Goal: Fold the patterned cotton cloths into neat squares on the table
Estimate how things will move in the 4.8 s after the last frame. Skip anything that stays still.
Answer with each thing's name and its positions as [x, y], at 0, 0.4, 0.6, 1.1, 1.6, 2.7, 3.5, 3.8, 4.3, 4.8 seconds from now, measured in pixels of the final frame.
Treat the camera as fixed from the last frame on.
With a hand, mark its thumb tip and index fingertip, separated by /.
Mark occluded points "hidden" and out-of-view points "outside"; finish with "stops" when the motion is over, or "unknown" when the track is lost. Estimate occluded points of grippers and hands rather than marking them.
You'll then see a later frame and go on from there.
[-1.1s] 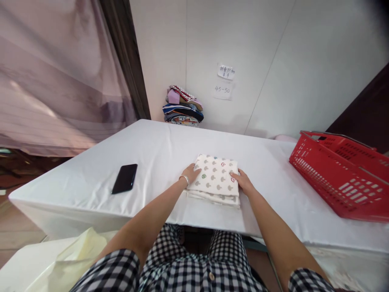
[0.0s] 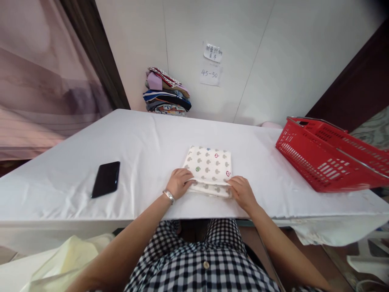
white mushroom-print cloth: [208, 170] [208, 171] [208, 170] [207, 170] [204, 161] [199, 163] stops
left hand: [194, 180]/[194, 178] [190, 184]/[192, 179] [192, 182]/[196, 178] [195, 197]/[197, 185] [177, 169]/[183, 162] [173, 171]/[181, 167] [194, 180]/[193, 177] [196, 181]/[195, 175] [194, 178]/[200, 174] [199, 181]/[200, 181]
right hand: [231, 186]/[225, 183] [227, 197]/[224, 189] [225, 193]/[222, 187] [225, 201]/[219, 191] [201, 185]/[197, 179] [227, 169]/[226, 166] [228, 169]/[226, 161] [228, 169]/[226, 161] [228, 170]/[223, 164] [229, 170]/[223, 165]

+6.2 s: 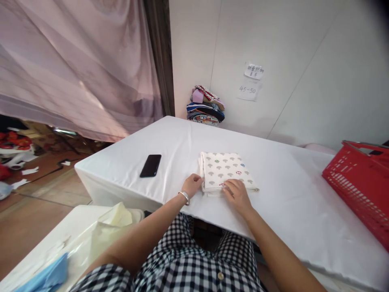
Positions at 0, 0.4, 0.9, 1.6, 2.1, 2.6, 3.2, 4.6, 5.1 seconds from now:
left hand: [202, 179]/[201, 181] [206, 183]/[202, 186] [208, 184]/[207, 190] [204, 175]/[202, 183] [207, 163]/[205, 165] [203, 163]/[203, 166] [204, 178]/[202, 183] [206, 183]/[204, 189] [204, 160]/[202, 163]
right hand: [226, 189]/[223, 184] [209, 187]/[207, 186] [217, 181]/[214, 185] [209, 191]/[205, 187] [211, 194]/[204, 188] [210, 194]/[205, 187] [210, 193]/[206, 187] [213, 194]/[206, 186] [212, 193]/[204, 189]

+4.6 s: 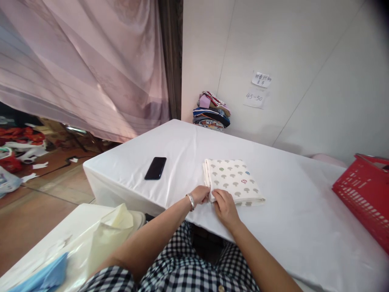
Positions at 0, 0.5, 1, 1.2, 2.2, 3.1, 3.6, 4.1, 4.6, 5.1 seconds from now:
white mushroom-print cloth: [232, 179] [232, 179] [232, 179] [232, 179] [226, 179] [229, 186] stops
left hand: [210, 190]/[208, 196] [209, 165]/[207, 169] [206, 164]/[205, 165] [206, 163]/[205, 164] [212, 173]/[211, 167] [209, 173]/[206, 171] [208, 175]/[204, 178] [207, 176]/[205, 179] [222, 177]/[220, 167] [221, 177]/[215, 168]
right hand: [218, 202]/[211, 192] [216, 201]/[209, 195] [216, 201]/[209, 197] [216, 201]/[209, 197] [233, 181]/[232, 175] [251, 199]/[254, 190] [251, 194]/[255, 190] [239, 186]/[241, 175] [234, 189]/[235, 180] [235, 178]/[237, 171]

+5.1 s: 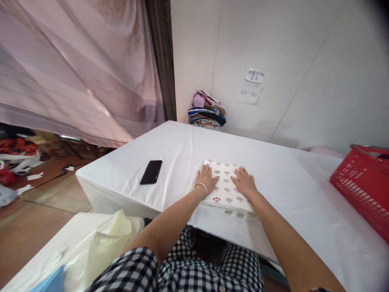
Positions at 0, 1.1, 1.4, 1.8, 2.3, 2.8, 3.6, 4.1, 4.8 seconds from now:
white mushroom-print cloth: [226, 186] [230, 185] [231, 181] stops
left hand: [218, 177]/[212, 168] [206, 177]/[204, 172] [215, 184]/[204, 174] [205, 173]/[202, 163] [202, 168]/[204, 167] [205, 169]/[207, 166] [210, 184]/[216, 181] [208, 184]/[214, 184] [211, 192]/[215, 189]
right hand: [233, 177]/[235, 170] [253, 187]/[253, 177] [246, 169]/[245, 162] [226, 205]/[223, 196] [226, 208]/[223, 196] [228, 208]/[222, 195] [243, 198]/[239, 196] [240, 208]/[240, 203] [244, 210]/[240, 205]

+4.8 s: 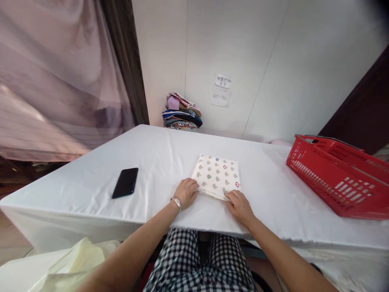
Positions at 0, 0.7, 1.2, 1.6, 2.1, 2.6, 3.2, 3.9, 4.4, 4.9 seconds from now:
white mushroom-print cloth: [216, 176] [216, 176] [216, 176] [216, 177] [216, 176] [218, 177] [218, 180] [222, 178] [227, 157] [215, 176]
left hand: [196, 191]/[200, 188] [197, 191]/[201, 185] [197, 190]/[201, 185] [198, 190]/[202, 185] [198, 189]/[201, 184] [197, 190]/[200, 184] [205, 196]/[204, 194] [214, 174]/[213, 177] [183, 169]/[194, 172] [203, 176]/[197, 174]
right hand: [228, 200]/[225, 197] [210, 198]/[207, 184] [229, 204]/[226, 190] [229, 203]/[225, 190] [229, 203]/[225, 190] [238, 194]/[238, 183] [242, 189]/[243, 180] [223, 191]/[225, 174] unknown

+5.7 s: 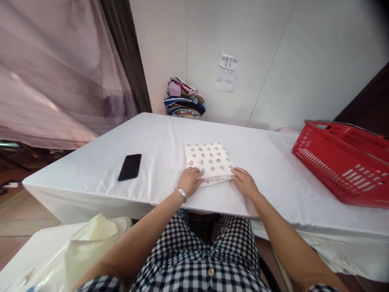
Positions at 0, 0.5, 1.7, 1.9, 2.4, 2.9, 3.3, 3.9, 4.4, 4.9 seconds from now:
left hand: [202, 180]/[205, 176] [204, 178]/[205, 179] [209, 175]/[209, 173] [209, 176]/[214, 173] [210, 177]/[215, 176] [216, 177]/[217, 176] [217, 177]/[217, 177] [216, 177]/[217, 178] [217, 179]/[218, 179] [217, 180]/[216, 181]

